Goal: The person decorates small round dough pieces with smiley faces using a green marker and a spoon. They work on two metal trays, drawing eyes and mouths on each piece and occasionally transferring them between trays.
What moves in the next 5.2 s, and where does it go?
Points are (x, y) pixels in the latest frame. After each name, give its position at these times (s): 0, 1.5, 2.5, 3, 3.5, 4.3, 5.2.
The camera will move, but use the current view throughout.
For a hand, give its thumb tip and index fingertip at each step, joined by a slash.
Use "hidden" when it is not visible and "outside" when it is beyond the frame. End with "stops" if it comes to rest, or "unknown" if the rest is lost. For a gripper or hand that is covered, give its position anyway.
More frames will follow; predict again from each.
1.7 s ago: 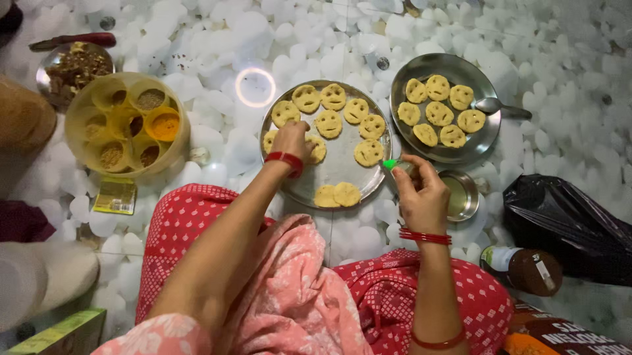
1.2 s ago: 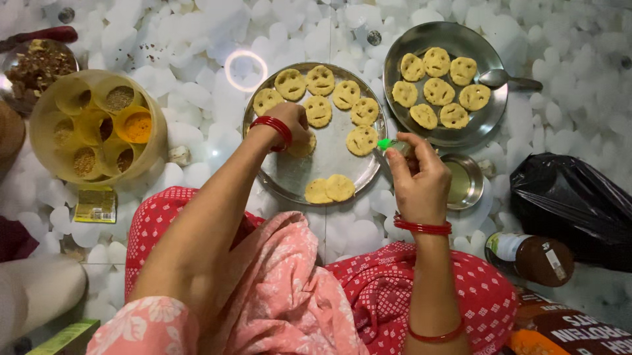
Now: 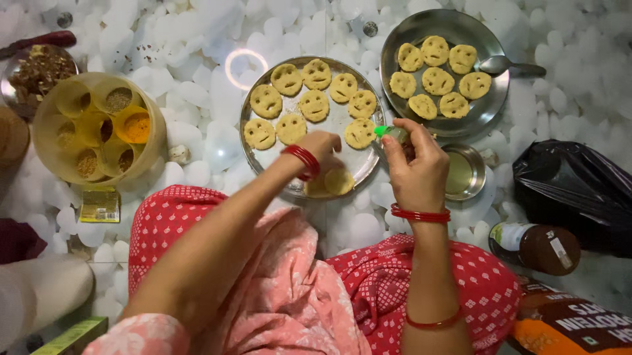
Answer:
small green-tipped marker bottle: (389, 133) (393, 126) (382, 132) (369, 141) (314, 159) (285, 161) (295, 156)
round yellow dough piece: (339, 180) (328, 138) stops
round yellow dough piece: (317, 186) (317, 186) (304, 171) (306, 166) (289, 168) stops
left hand: (341, 166)/(335, 150) (322, 128)/(323, 119) (303, 158)/(299, 154) (305, 165)/(302, 153) (262, 157)/(255, 146) (269, 156)/(262, 145) (273, 156)/(271, 147)
right hand: (386, 139)/(396, 123) (390, 131)/(400, 114) (378, 136)/(388, 121) (365, 147)/(373, 131) (314, 164)/(318, 149) (290, 164)/(283, 155) (294, 158)/(299, 154)

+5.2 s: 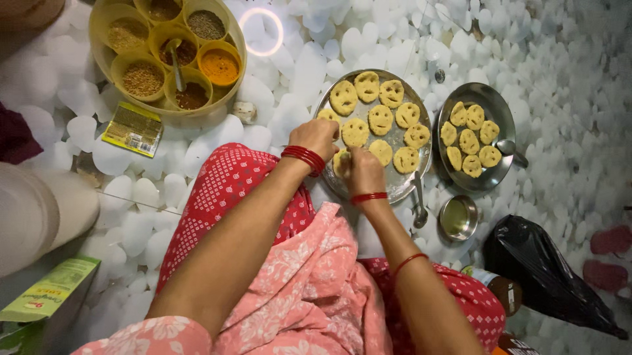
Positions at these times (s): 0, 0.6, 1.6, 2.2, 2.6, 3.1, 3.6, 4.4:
small green-tipped marker bottle: (358, 157) (365, 157) hidden (395, 158) (388, 149) (384, 150) (381, 150) (394, 153)
right hand: (346, 156)/(351, 154) (367, 160)/(371, 149) (361, 157)/(365, 150) (397, 160)/(401, 152) (390, 150)/(393, 142) (385, 151)/(386, 146) (385, 146)/(388, 142) (395, 155)/(397, 146)

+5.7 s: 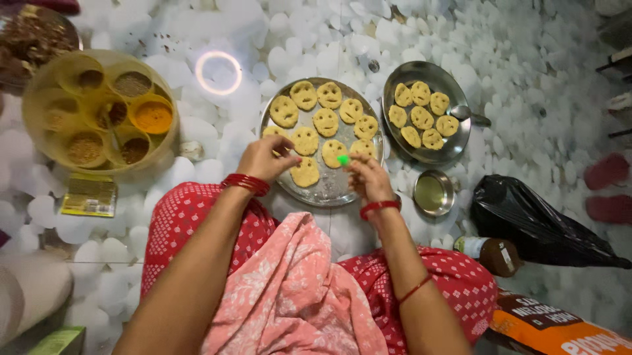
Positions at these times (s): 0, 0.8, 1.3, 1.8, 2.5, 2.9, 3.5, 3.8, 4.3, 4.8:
small green-tipped marker bottle: (346, 161) (306, 109) (203, 50) (181, 62) (177, 73) stops
steel spoon: (389, 186) (389, 186) (389, 186) (389, 186) (389, 186) (386, 181) (383, 175) (362, 175) (322, 178) (311, 177)
left hand: (299, 161)/(290, 147) (258, 127)/(260, 128) (261, 127)/(263, 124) (262, 137)/(260, 132) (262, 135)/(260, 130) (269, 134)/(262, 129) (283, 151)/(275, 146) (291, 170)/(285, 157) (292, 172)/(286, 163) (289, 172)/(286, 165)
right hand: (356, 164)/(352, 158) (319, 113)/(318, 109) (211, 67)/(213, 41) (195, 74)/(186, 60) (205, 73)/(184, 51) (341, 119)/(348, 109) (393, 186)/(392, 177) (368, 183)/(364, 173) (335, 186)/(327, 182) (324, 181)/(324, 182)

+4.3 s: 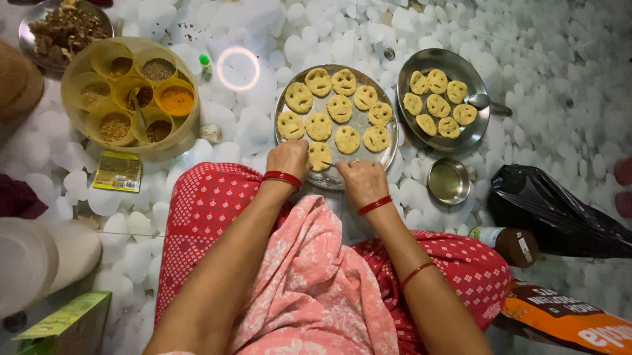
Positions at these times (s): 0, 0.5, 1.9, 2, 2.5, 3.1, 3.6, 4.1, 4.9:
left hand: (308, 161)/(302, 153) (305, 162)/(302, 156) (312, 169)/(302, 156) (312, 169)/(302, 155) (312, 170)/(302, 155) (312, 170)/(302, 155) (314, 174)/(300, 153) (328, 163)/(334, 149) (343, 176)/(337, 149)
right hand: (348, 173)/(341, 169) (338, 168)/(338, 169) (332, 166)/(333, 166) (335, 166)/(337, 168) (338, 166)/(339, 167) (338, 165)/(338, 168) (352, 161)/(344, 158) (370, 155)/(365, 155) (358, 151)/(359, 155)

